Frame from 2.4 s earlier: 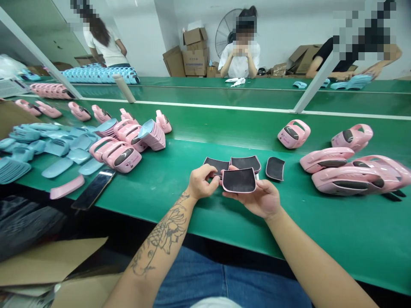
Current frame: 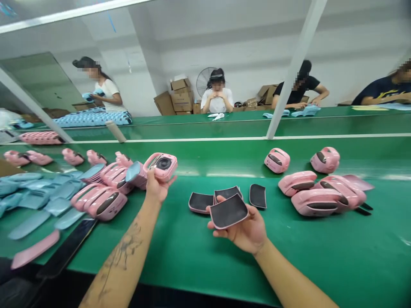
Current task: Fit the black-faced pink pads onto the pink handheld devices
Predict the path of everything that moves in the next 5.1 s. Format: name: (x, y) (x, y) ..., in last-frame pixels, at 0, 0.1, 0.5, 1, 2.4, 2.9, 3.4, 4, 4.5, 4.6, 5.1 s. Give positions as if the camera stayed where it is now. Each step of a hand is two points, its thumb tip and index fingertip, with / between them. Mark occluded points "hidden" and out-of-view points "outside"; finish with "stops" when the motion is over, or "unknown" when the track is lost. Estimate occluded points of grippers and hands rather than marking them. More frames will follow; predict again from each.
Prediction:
pink handheld device with handle: (161, 166) (159, 186) (196, 211) (198, 226) (193, 233) (192, 237) (193, 232) (195, 234) (192, 237) (192, 238) (188, 244)
black-faced pink pad: (229, 211) (232, 209) (235, 207) (220, 221) (214, 229) (211, 235) (207, 229) (210, 228) (204, 241) (203, 243) (200, 247)
left hand: (157, 166)/(161, 166) (150, 181)/(159, 174) (203, 219)/(192, 194) (218, 242)/(199, 206) (212, 242)/(200, 207) (209, 240)/(203, 209) (190, 231)/(199, 208) (193, 226)/(201, 210) (176, 220)/(195, 210) (172, 220)/(193, 211) unknown
right hand: (243, 203)/(217, 197) (248, 204)/(221, 196) (241, 219)/(231, 190) (218, 238)/(220, 200) (209, 255)/(215, 210) (211, 254)/(210, 223) (219, 235)/(217, 211) (213, 234)/(208, 220) (201, 255)/(212, 211) (201, 261)/(210, 213) (203, 258)/(208, 216)

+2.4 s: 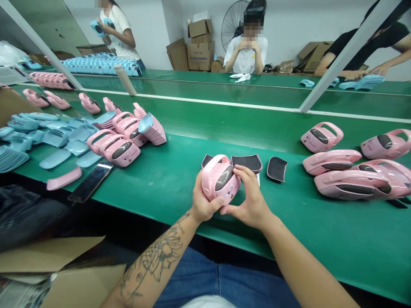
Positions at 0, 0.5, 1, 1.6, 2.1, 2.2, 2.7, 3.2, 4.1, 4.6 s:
pink handheld device with handle: (220, 180) (219, 182) (217, 179) (219, 181) (212, 185) (212, 186) (210, 189) (215, 189) (209, 207) (209, 203)
black-faced pink pad: (229, 187) (225, 192) (220, 186) (223, 186) (215, 196) (214, 198) (211, 201) (216, 201) hidden hidden
left hand: (226, 198)/(215, 165) (223, 196)/(218, 168) (203, 185)/(213, 166) (206, 181)/(215, 168) (189, 172)/(208, 168) (185, 172)/(206, 168) unknown
right hand: (218, 209)/(233, 170) (222, 208)/(226, 181) (233, 193)/(231, 172) (227, 191)/(220, 180) (210, 208)/(227, 171) (210, 212)/(226, 172) (214, 210)/(223, 175) (221, 206)/(227, 174) (218, 214)/(216, 185) (219, 216)/(219, 185)

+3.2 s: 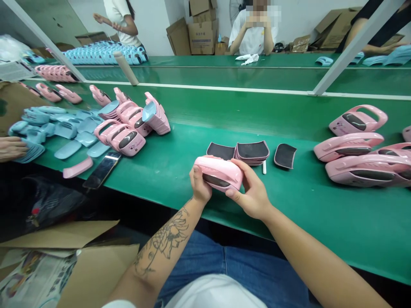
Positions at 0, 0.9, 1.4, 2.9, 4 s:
pink handheld device with handle: (218, 173) (212, 190) (210, 185) (195, 201) (251, 205)
right hand: (225, 192)/(231, 161) (222, 199)/(220, 172) (223, 201)/(223, 171) (218, 203)/(218, 176) (243, 212)/(256, 187)

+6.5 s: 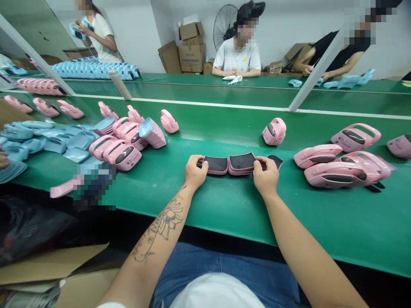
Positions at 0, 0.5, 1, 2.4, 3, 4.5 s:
black-faced pink pad: (242, 161) (242, 161) (242, 161) (242, 161) (242, 161) (221, 171)
right hand: (257, 162)/(255, 159) (247, 170)/(243, 166) (246, 168)/(244, 168) (244, 168)/(240, 167) (245, 170)/(242, 168) (227, 183)/(235, 171)

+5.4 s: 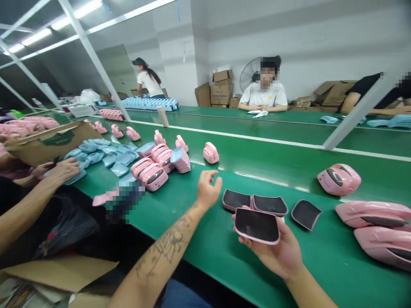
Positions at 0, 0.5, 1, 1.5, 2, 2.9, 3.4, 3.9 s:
pink handheld device with handle: (211, 153) (216, 149) (221, 221) (230, 231) stops
black-faced pink pad: (257, 226) (254, 224) (255, 226) (242, 234) (239, 235) stops
left hand: (219, 179)/(217, 173) (223, 148)/(214, 145) (218, 228)/(213, 203) (237, 250)/(224, 213) (235, 248)/(222, 209) (235, 246)/(223, 208) (240, 252)/(226, 207) (237, 248)/(225, 208)
right hand: (274, 213)/(248, 209) (270, 215)/(241, 211) (266, 233)/(252, 205) (236, 255)/(241, 210) (233, 250)/(239, 210) stops

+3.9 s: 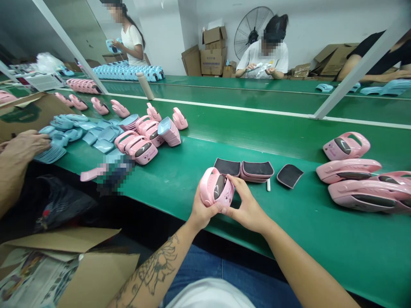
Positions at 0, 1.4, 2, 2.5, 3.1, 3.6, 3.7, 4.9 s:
pink handheld device with handle: (216, 189) (217, 192) (219, 191) (214, 193) (214, 195) (221, 198) (220, 199) (218, 211)
black-faced pink pad: (225, 194) (222, 200) (222, 198) (216, 199) (217, 199) (220, 208) (220, 209) hidden
left hand: (224, 204)/(214, 174) (213, 203)/(212, 179) (216, 193)/(222, 178) (202, 194)/(214, 181) (205, 196)/(215, 184) (204, 193)/(212, 185) (201, 191)/(211, 186) (190, 196)/(211, 191)
right hand: (219, 209)/(226, 175) (224, 213)/(225, 182) (221, 207)/(221, 184) (225, 194)/(223, 194) (226, 199)/(216, 199) (222, 214)/(230, 192) (220, 218)/(231, 193) (223, 229)/(233, 198)

